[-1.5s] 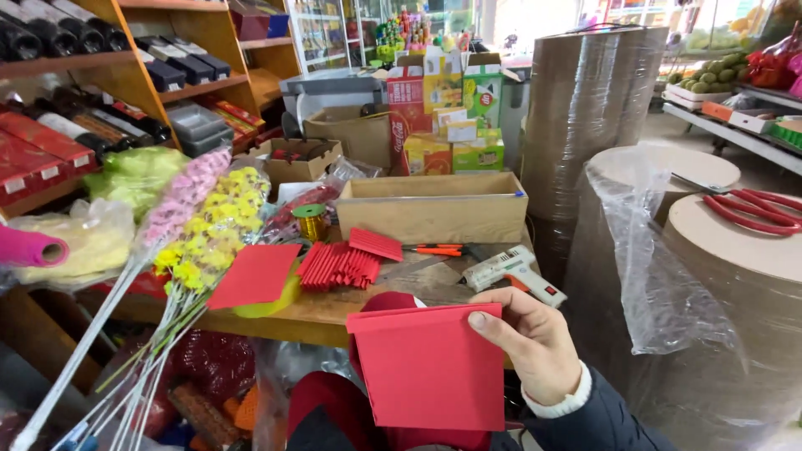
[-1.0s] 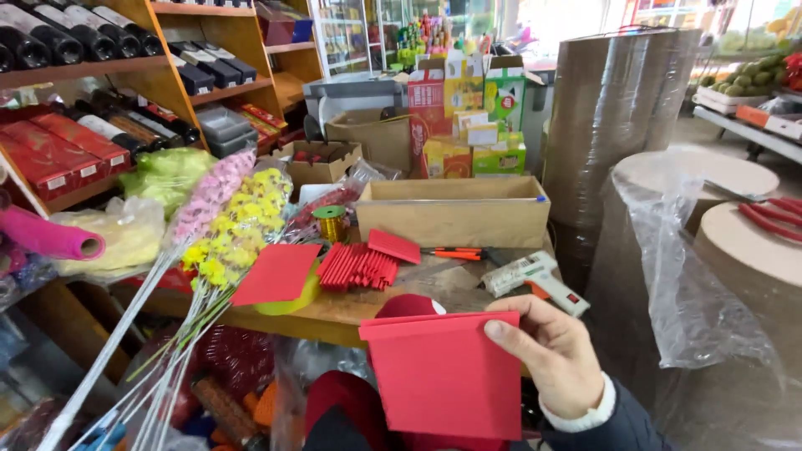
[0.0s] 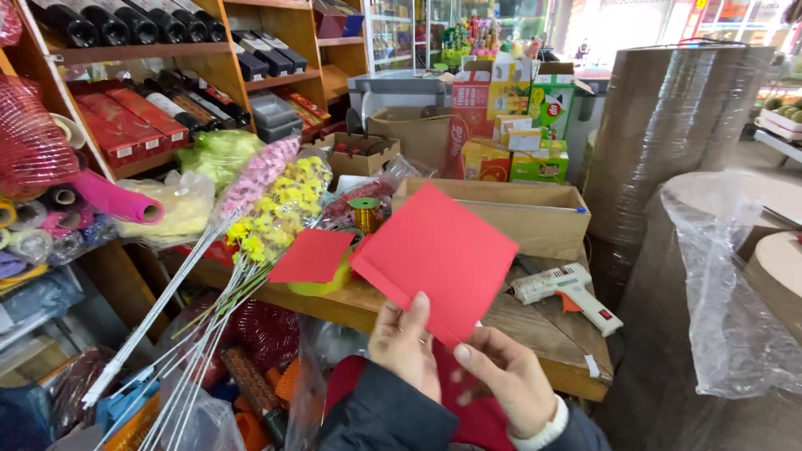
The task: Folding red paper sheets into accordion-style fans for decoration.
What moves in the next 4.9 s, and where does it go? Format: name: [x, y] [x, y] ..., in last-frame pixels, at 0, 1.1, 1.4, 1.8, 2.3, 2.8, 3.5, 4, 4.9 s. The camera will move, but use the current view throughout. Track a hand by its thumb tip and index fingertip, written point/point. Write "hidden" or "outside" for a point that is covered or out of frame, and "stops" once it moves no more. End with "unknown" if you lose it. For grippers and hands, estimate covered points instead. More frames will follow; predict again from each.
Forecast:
partly pleated red paper sheet: [435, 261] [430, 275] [420, 307] [415, 312] [411, 317] [420, 331] [426, 329] [436, 331] [456, 345]
left hand: [421, 299]/[413, 288] [471, 354]/[469, 335] [471, 356]/[466, 332] [470, 359]/[465, 341] [442, 347]/[437, 335] [462, 358]/[461, 349] [443, 346]/[442, 343] [446, 352]/[447, 340] [466, 359]/[464, 332]
right hand: [459, 348]/[452, 345] [488, 359]/[487, 330] [486, 364]/[484, 333] [489, 363]/[486, 344] [485, 360]/[483, 340] [478, 365]/[476, 343] [471, 368]/[470, 344] [472, 368]/[470, 344] [480, 367]/[473, 353]

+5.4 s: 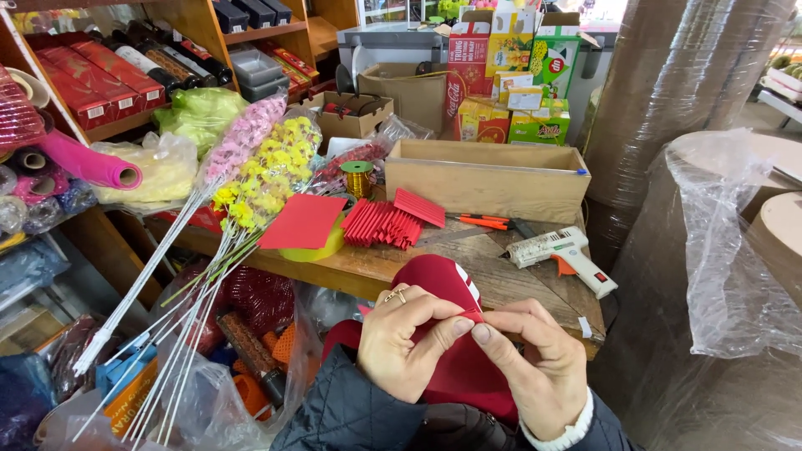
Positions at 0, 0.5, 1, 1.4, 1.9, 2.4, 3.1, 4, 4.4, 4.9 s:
partly pleated red paper sheet: [459, 321] [451, 361] [429, 338] [462, 338] [492, 271] [444, 229] [413, 265] [412, 266] [401, 287] [412, 298]
left hand: [468, 320]/[463, 320] [477, 301]/[471, 307] [413, 252]/[411, 256] [407, 273]/[403, 277] [438, 263]/[438, 275] [427, 295]/[416, 264] [455, 320]/[442, 296] [455, 323]/[451, 295] [432, 316]/[434, 299] [456, 332]/[455, 320]
right hand: [477, 333]/[474, 322] [473, 340]/[475, 343] [501, 370]/[510, 372] [555, 308]/[554, 310] [525, 250]/[539, 214] [480, 317]/[488, 289] [478, 330]/[478, 304] [477, 334]/[484, 310] [486, 332]/[496, 313] [473, 340]/[480, 319]

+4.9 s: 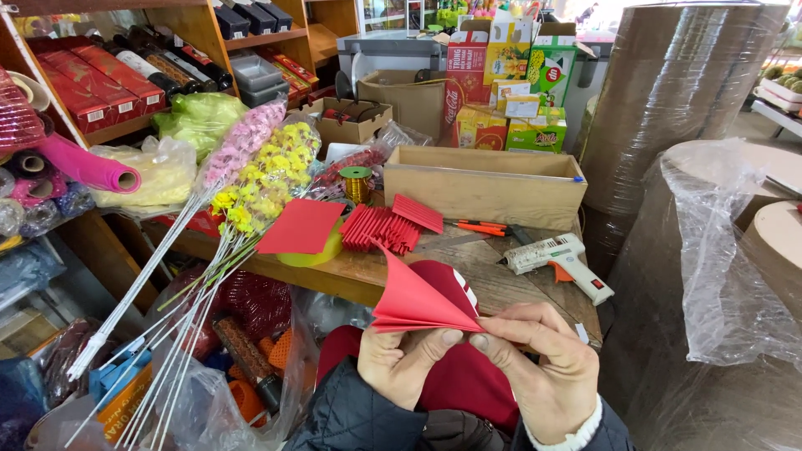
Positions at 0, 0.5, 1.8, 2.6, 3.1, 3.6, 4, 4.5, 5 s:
partly pleated red paper sheet: [416, 301] [428, 301] [435, 298] [437, 303] [471, 324] [465, 351] [449, 353] [438, 341] [436, 328]
left hand: [459, 334]/[458, 322] [461, 331]/[462, 323] [466, 327]/[461, 331] [469, 331]/[469, 328] [487, 319]/[485, 292] [477, 293]/[473, 293] [472, 275]/[468, 279] [450, 250]/[441, 256] [422, 240]/[423, 240]
right hand: [475, 342]/[482, 321] [471, 341]/[478, 324] [480, 337]/[476, 314] [479, 343]/[479, 316] [493, 336]/[491, 311] [491, 320]/[486, 307] [484, 317]/[474, 317] [490, 327]/[483, 335] [518, 325]/[512, 335]

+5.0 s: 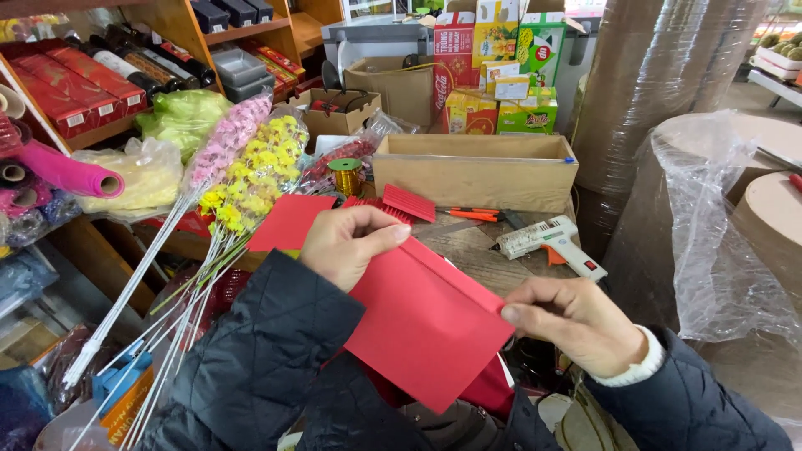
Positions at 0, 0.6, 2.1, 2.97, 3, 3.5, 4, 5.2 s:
partly pleated red paper sheet: [424, 319] [459, 325] [454, 357] [384, 248] [385, 246] [396, 246] [427, 234] [383, 274]
left hand: [405, 231]/[407, 231] [438, 295]/[440, 261] [435, 332]/[407, 343] [434, 310]/[430, 297] [434, 311]/[430, 299] [439, 316]/[433, 294] [385, 301]/[355, 271] [429, 334]/[428, 320]
right hand: [506, 312]/[501, 323] [509, 268]/[507, 278] [435, 297]/[439, 290] [460, 315]/[471, 303] [459, 318]/[463, 305] [465, 326]/[467, 287] [495, 310]/[490, 285] [464, 335]/[466, 313]

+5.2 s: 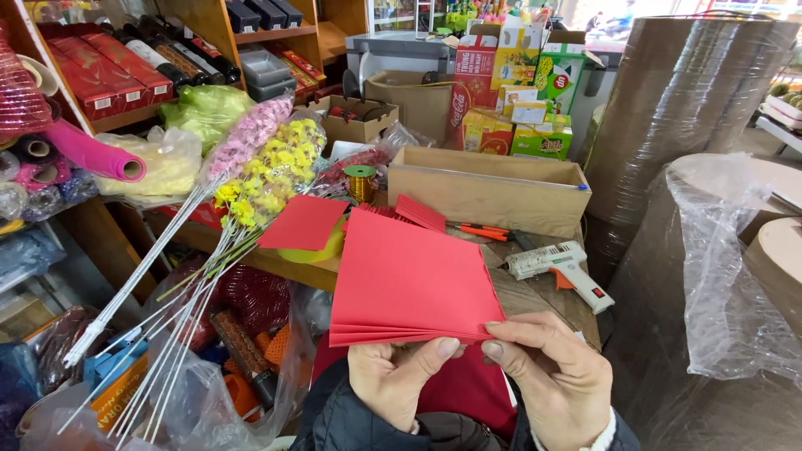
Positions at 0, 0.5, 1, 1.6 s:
partly pleated red paper sheet: [411, 281] [394, 300] [407, 311] [424, 305]
right hand: [486, 348]/[490, 326] [470, 342]/[468, 327] [474, 343]/[472, 325] [478, 340]/[478, 321]

